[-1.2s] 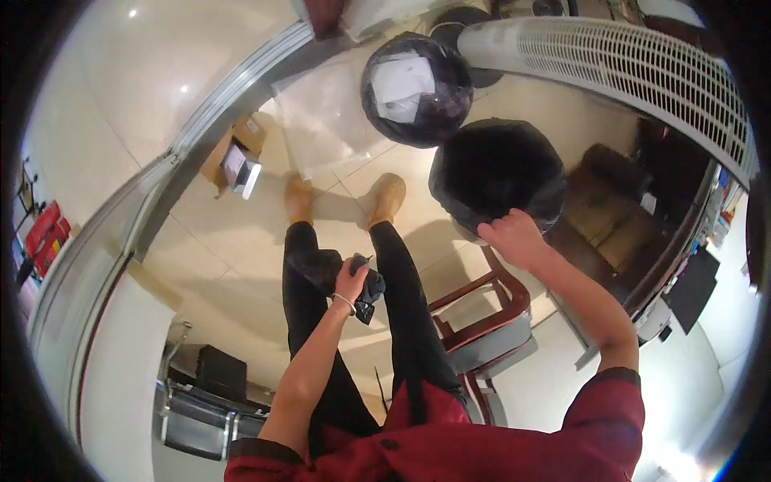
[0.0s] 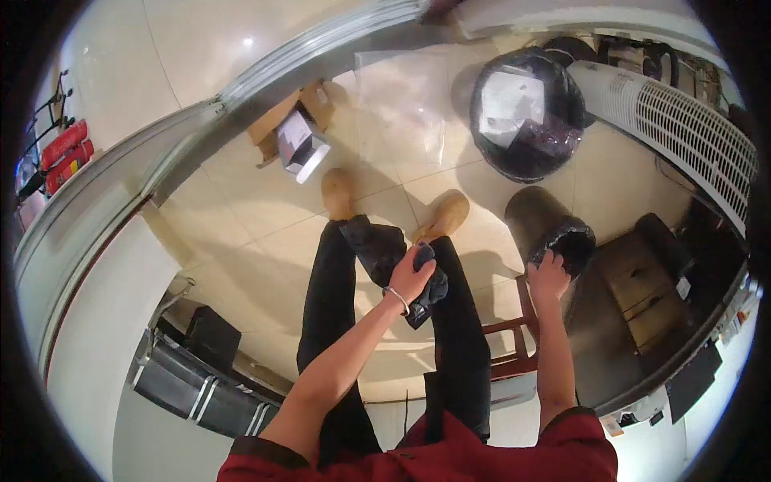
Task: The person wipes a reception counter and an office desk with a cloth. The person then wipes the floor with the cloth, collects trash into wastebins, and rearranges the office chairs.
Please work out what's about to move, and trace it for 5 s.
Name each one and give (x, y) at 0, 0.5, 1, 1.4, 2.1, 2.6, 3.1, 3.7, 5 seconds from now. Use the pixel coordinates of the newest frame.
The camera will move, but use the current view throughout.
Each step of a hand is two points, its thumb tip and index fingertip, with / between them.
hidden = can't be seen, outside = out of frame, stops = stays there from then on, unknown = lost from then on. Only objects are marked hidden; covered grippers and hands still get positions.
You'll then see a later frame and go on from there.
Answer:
empty wastebin with black liner: (552, 235) (554, 238) (554, 238) (554, 238) (554, 238) (554, 238) (554, 304) (411, 434) (402, 456)
bunch of dark cloth and black trash bags: (400, 268) (382, 241) (363, 228) (379, 235) (391, 249) (409, 266) (454, 328) (424, 398) (425, 448)
left hand: (434, 262)/(427, 256) (433, 275)/(429, 256) (421, 267)/(421, 257) (437, 273)/(433, 253) (437, 283)/(434, 264) (440, 288)/(437, 269) (473, 335)/(471, 312) (423, 401)/(432, 381) (427, 445)/(430, 439)
right hand: (527, 262)/(547, 250) (378, 45)/(386, 44) (369, 40)/(377, 41) (494, 124)/(510, 112) (459, 183)/(456, 178) (533, 266)/(519, 251) (516, 329)/(513, 323) (376, 442)/(365, 438) (385, 455)/(385, 454)

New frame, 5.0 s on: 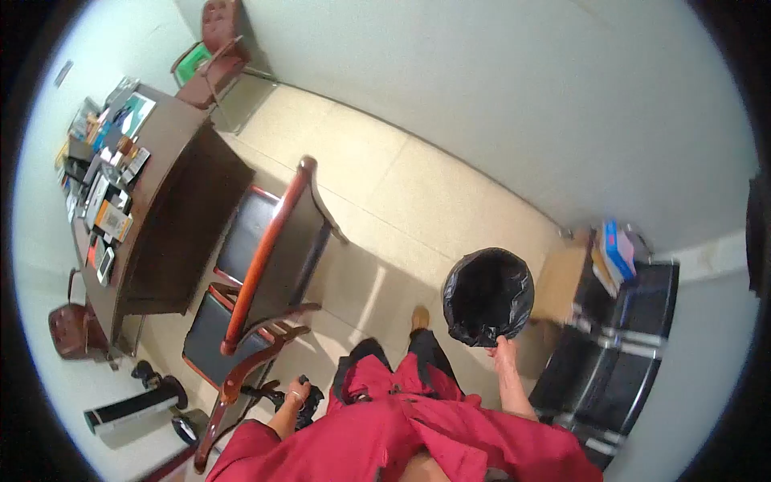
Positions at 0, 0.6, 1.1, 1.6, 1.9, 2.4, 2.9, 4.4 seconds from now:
empty wastebin with black liner: (488, 298) (389, 118) (354, 106) (355, 111) (354, 112) (354, 112) (354, 112) hidden
bunch of dark cloth and black trash bags: (299, 400) (345, 335) (402, 296) (411, 238) (411, 218) (406, 214) (368, 199) (417, 398)
wooden chair with torn black seat: (272, 251) (272, 251) (272, 251) (272, 251) (272, 251) (272, 251) (295, 250) (249, 304)
left hand: (310, 384)/(304, 381) (361, 312)/(357, 321) (411, 264)/(411, 280) (426, 216)/(428, 228) (421, 195)/(429, 204) (403, 210)/(401, 220) (370, 202)/(367, 207) (387, 397)/(388, 398)
right hand: (499, 336)/(494, 337) (414, 137)/(412, 140) (368, 114)/(369, 118) (370, 120)/(369, 123) (365, 112)/(369, 121) (327, 163)/(331, 167) (283, 199)/(284, 213) (176, 274)/(174, 278)

